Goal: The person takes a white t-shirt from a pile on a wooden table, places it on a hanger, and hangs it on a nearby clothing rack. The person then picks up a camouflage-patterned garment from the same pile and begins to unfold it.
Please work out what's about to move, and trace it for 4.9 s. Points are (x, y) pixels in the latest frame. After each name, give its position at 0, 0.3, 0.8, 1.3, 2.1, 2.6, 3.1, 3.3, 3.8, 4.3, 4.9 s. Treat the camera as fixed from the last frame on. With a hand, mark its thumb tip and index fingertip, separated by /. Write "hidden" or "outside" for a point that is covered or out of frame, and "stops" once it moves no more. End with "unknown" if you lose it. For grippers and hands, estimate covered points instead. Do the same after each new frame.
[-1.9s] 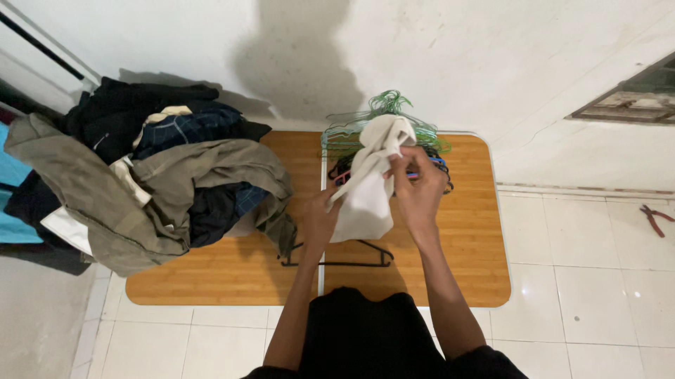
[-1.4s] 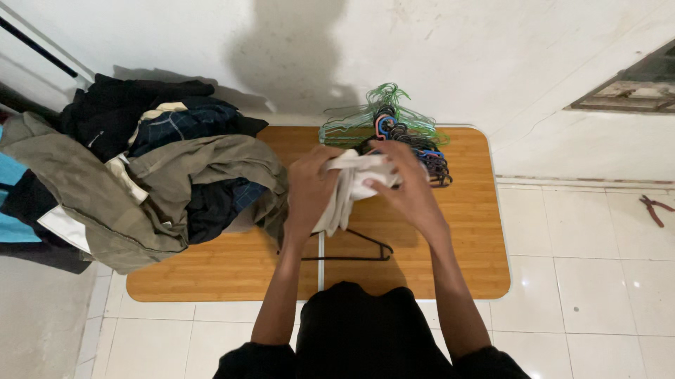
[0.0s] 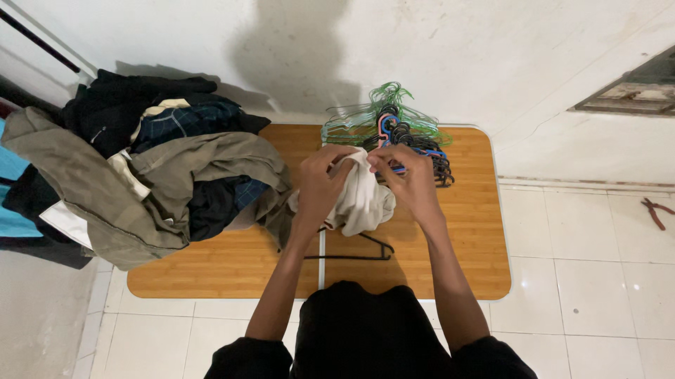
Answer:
white printed t-shirt: (359, 195) (354, 203) (370, 185) (366, 206) (384, 201) (381, 208) stops
left hand: (351, 160)/(353, 151) (350, 166)/(350, 158) (338, 184)/(333, 181) (360, 178)/(363, 168) (381, 189)/(381, 172) (389, 180)/(383, 166) (381, 179)/(383, 168) (383, 178)/(385, 170) (379, 178)/(383, 171) (383, 179)/(379, 177) (371, 180)/(379, 172)
right hand: (371, 160)/(372, 152) (354, 175)/(359, 157) (410, 151)/(408, 145) (374, 186)/(372, 159) (407, 165)/(404, 155) (389, 176)/(392, 167) (388, 180)/(396, 172) (386, 182)/(393, 169) (386, 184)/(395, 181) (386, 175)/(389, 170) (386, 182)/(385, 170)

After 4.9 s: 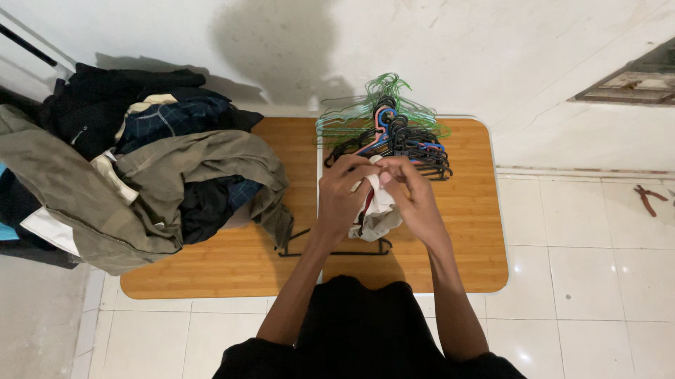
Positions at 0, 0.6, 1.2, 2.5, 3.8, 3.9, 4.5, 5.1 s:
white printed t-shirt: (376, 204) (375, 201) (368, 194) (357, 192) (362, 197) (364, 195) (348, 190) (342, 188)
left hand: (367, 177)/(375, 169) (359, 178)/(360, 166) (359, 170)/(362, 157) (335, 159)/(332, 161) (354, 179)/(350, 168) (353, 175)/(350, 169) (335, 156)/(328, 151) (312, 149)/(310, 149)
right hand: (382, 178)/(380, 166) (389, 174)/(394, 165) (383, 177)/(390, 150) (389, 168)/(392, 166) (387, 167)/(383, 155) (393, 160)/(393, 149) (360, 185)/(363, 179) (392, 169)/(391, 166)

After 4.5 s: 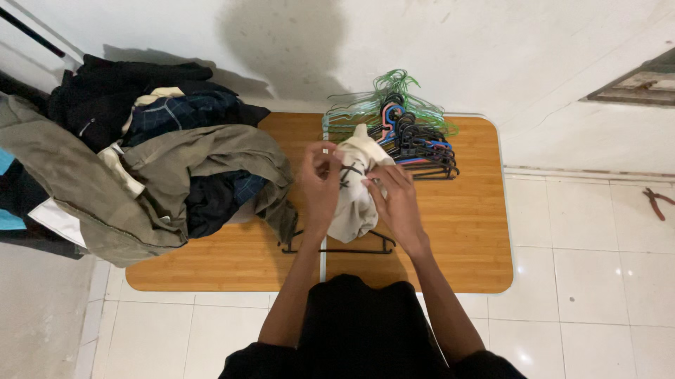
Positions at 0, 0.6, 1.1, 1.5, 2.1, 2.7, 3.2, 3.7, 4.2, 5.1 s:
white printed t-shirt: (353, 187) (348, 185) (360, 185) (355, 182) (354, 191) (360, 205) (359, 201) (366, 203) (356, 197) (335, 194)
left hand: (341, 154)/(335, 148) (319, 146)/(317, 145) (363, 180)/(358, 174) (372, 169)/(366, 164) (369, 188)/(368, 181) (378, 175)/(374, 170) (372, 190)/(371, 178) (350, 173)/(349, 174) (338, 151)/(338, 151) (314, 173)/(313, 165)
right hand: (366, 183)/(369, 177) (398, 167)/(398, 165) (399, 161)/(398, 159) (386, 178)/(393, 169) (385, 180)/(387, 176) (382, 190)/(389, 175) (396, 179)/(392, 170) (403, 168)/(403, 162) (380, 182)/(383, 179) (351, 201)/(343, 185)

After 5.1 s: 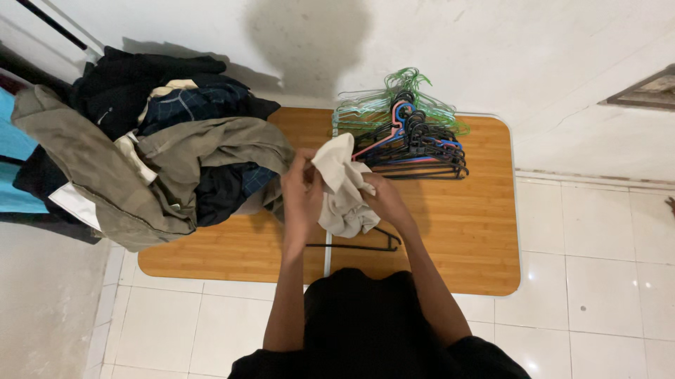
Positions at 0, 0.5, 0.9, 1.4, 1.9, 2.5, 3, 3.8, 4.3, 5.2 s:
white printed t-shirt: (344, 187) (341, 180) (355, 194) (348, 194) (342, 188) (348, 191) (351, 194) (348, 192) (360, 194) (355, 193)
left hand: (323, 166)/(322, 157) (246, 168)/(235, 144) (357, 162)/(361, 152) (329, 162)/(337, 156) (293, 163)/(297, 146) (324, 162)/(326, 151) (320, 175)/(322, 152) (336, 159)/(337, 149) (364, 186)/(355, 168) (351, 163)/(350, 164)
right hand: (359, 194)/(352, 179) (403, 154)/(402, 147) (376, 174)/(371, 160) (367, 175)/(369, 170) (387, 163)/(386, 159) (366, 181)/(372, 167) (380, 169)/(381, 147) (369, 178)/(370, 172) (381, 164)/(378, 170) (373, 185)/(379, 176)

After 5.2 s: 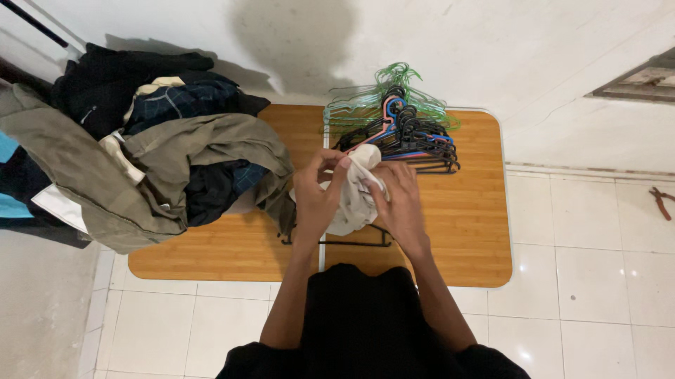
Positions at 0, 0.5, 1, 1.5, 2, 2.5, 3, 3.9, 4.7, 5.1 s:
white printed t-shirt: (351, 193) (361, 189) (366, 191) (362, 188) (368, 189) (372, 194) (353, 197) (339, 194) (340, 201) (322, 197)
left hand: (346, 162)/(346, 163) (380, 186)/(367, 173) (363, 165)/(361, 166) (345, 153)/(342, 154) (387, 182)/(380, 167) (380, 178)/(373, 174) (337, 162)/(342, 172) (321, 165)/(320, 156) (342, 170)/(341, 152) (298, 158)/(297, 151)
right hand: (369, 184)/(374, 175) (390, 159)/(387, 164) (393, 158)/(400, 154) (388, 166)/(389, 159) (401, 151)/(398, 151) (405, 150)/(405, 149) (365, 191)/(360, 172) (352, 189)/(356, 165) (346, 161)/(350, 152) (328, 181)/(329, 168)

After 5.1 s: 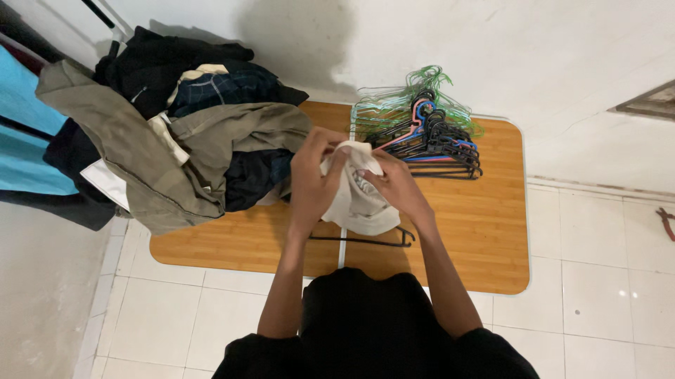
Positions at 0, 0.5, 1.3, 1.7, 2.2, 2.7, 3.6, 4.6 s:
white printed t-shirt: (359, 189) (331, 190) (340, 183) (279, 201) (304, 200) (338, 198) (337, 201) (350, 197)
black plastic hanger: (359, 236) (359, 236) (359, 236) (359, 236) (359, 236) (359, 236) (369, 235) (401, 224)
left hand: (345, 148)/(345, 141) (269, 160)/(269, 165) (323, 174)/(318, 165) (219, 160)/(219, 155) (235, 175)/(239, 159) (293, 167)/(291, 157) (338, 210)/(340, 199) (270, 160)/(263, 156)
right hand: (360, 174)/(361, 162) (380, 171)/(379, 158) (340, 147)/(342, 125) (325, 178)/(322, 149) (354, 150)/(358, 137) (390, 154)/(394, 144) (385, 223)/(384, 213) (436, 210)/(435, 206)

